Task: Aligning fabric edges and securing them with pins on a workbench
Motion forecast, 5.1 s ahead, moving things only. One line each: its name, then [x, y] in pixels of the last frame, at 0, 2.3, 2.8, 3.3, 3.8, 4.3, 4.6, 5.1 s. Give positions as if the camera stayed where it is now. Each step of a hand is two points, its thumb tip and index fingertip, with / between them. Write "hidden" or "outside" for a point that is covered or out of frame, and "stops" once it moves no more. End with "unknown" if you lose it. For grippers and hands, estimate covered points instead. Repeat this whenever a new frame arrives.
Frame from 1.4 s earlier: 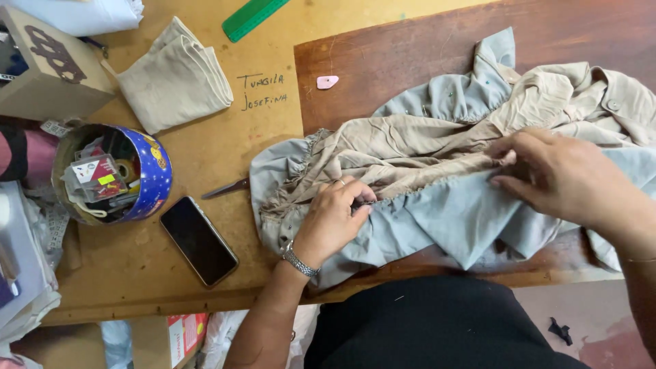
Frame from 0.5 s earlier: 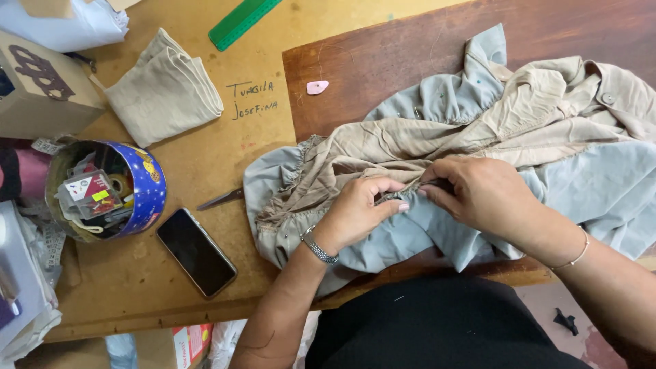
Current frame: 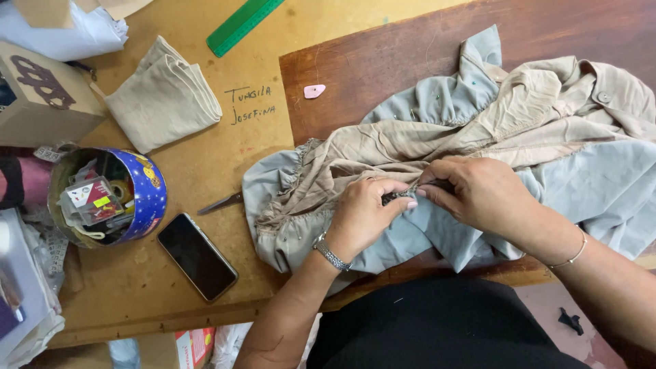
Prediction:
beige garment with gray-blue ruffle: [443, 154] [468, 162] [464, 165] [466, 168] [467, 170] [466, 164] [469, 167] [487, 149]
sewing pin: hidden hidden [453, 209] [445, 217] [441, 222] [444, 200] [444, 200] hidden
left hand: [411, 203]/[408, 189] [416, 190]/[416, 180] [414, 195]/[415, 187] [418, 199]/[420, 189] [422, 198]/[425, 191] [412, 208]/[412, 184] [396, 195]/[402, 176] [493, 191]/[491, 183]

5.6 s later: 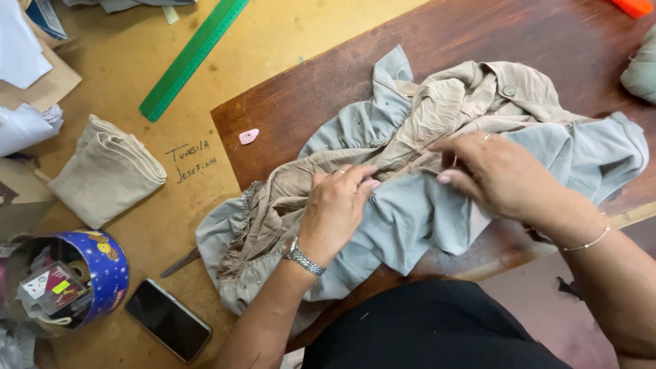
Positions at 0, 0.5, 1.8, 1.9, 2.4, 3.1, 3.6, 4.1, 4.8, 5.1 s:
beige garment with gray-blue ruffle: [400, 167] [420, 138] [427, 159] [423, 153] [395, 177] [418, 168] [430, 175] [458, 165] [478, 178] [495, 179]
left hand: [379, 187]/[378, 174] [466, 186]/[454, 162] [505, 181]/[488, 193] [484, 181]/[472, 196] [383, 176]/[387, 167] [406, 194]/[404, 179] [400, 204]/[402, 183] [532, 211]/[531, 202] [640, 191]/[622, 198] outside/[647, 191]
right hand: [438, 179]/[436, 152] [486, 177]/[488, 165] [570, 150]/[572, 155] [575, 141]/[578, 149] [533, 152]/[534, 129] [650, 140]/outside outside outside outside [629, 193]/[630, 181]

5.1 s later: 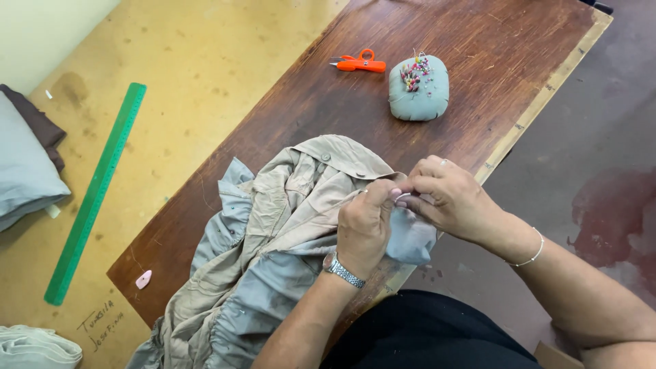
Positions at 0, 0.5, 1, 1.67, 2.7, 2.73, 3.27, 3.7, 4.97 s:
beige garment with gray-blue ruffle: [282, 241] [277, 243] [274, 245] [289, 220] [260, 253] [260, 253] [273, 249] [277, 241] [271, 252]
left hand: [395, 191]/[398, 196] [380, 214]/[371, 209] [359, 236]/[352, 229] [278, 246]/[277, 225] unknown
right hand: [400, 199]/[395, 191] [388, 212]/[380, 198] [395, 203]/[392, 206] [385, 251]/[386, 233] [449, 115]/[421, 122] [463, 101]/[431, 112] [477, 117]/[452, 103] [508, 100]/[485, 85] unknown

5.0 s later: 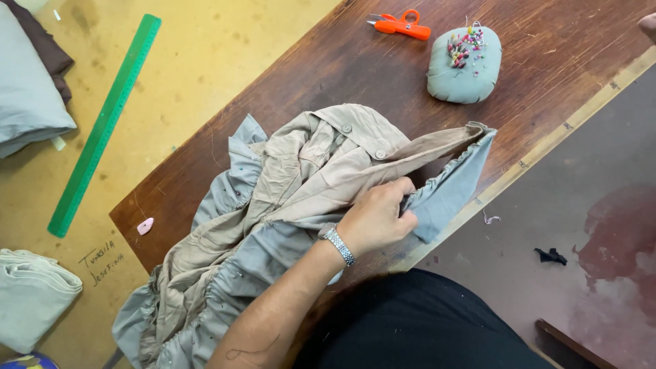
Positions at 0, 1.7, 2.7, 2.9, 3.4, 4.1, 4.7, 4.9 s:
beige garment with gray-blue ruffle: [282, 215] [299, 203] [300, 200] [301, 199] [295, 207] [277, 214] [291, 213] [284, 219]
left hand: [413, 217]/[414, 195] [444, 166]/[432, 175] [400, 200]/[402, 195] [387, 203]/[386, 199] [395, 216]/[388, 209] [382, 208]/[368, 209] [290, 270]/[280, 252] [293, 278]/[297, 269]

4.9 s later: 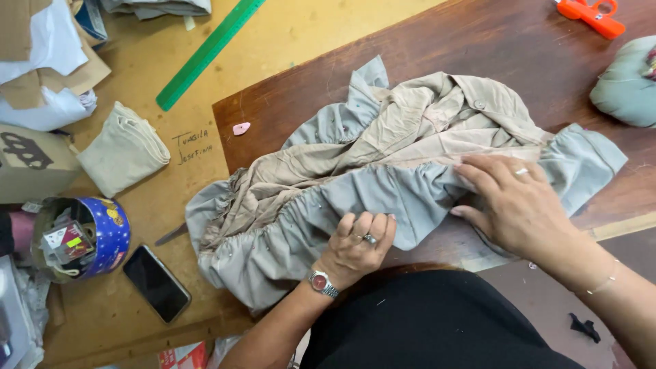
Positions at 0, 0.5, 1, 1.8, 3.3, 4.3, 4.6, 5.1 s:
beige garment with gray-blue ruffle: [390, 166] [376, 176] [367, 176] [366, 165] [385, 149] [360, 170] [360, 170] [365, 167]
left hand: [385, 224]/[390, 217] [342, 227]/[344, 208] [326, 206]/[326, 182] [347, 182]/[348, 163] [435, 177]/[419, 183] [330, 205]/[329, 178] [326, 201]/[330, 180] [355, 187]/[350, 185]
right hand: [465, 204]/[464, 166] [465, 194]/[441, 164] [393, 195]/[396, 193] [388, 190]/[392, 175] [464, 173]/[467, 179] [370, 194]/[376, 183] [381, 193]/[385, 177] [377, 188]/[384, 185]

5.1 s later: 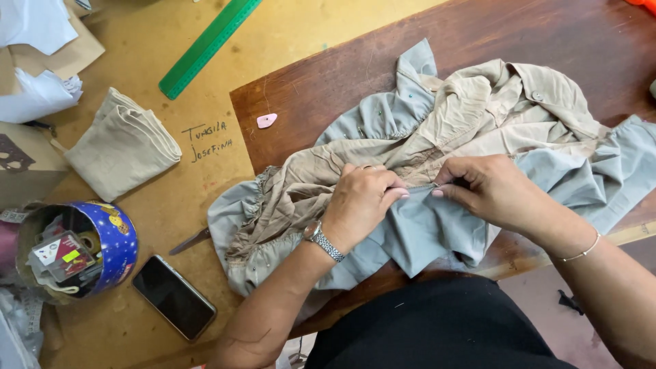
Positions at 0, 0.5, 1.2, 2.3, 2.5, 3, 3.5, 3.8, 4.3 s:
left hand: [410, 194]/[403, 191] [378, 215]/[378, 187] [398, 200]/[394, 192] [391, 196]/[395, 186] [395, 196]/[398, 187] [395, 176]/[399, 175] [418, 190]/[416, 185] [408, 181]/[403, 170] [395, 202]/[396, 184]
right hand: [434, 195]/[442, 192] [425, 201]/[431, 200] [425, 193]/[430, 181] [406, 195]/[412, 190] [406, 193]/[411, 186] [439, 196]/[427, 175] [439, 189]/[437, 179] [435, 188]/[430, 175] [426, 193]/[432, 187]

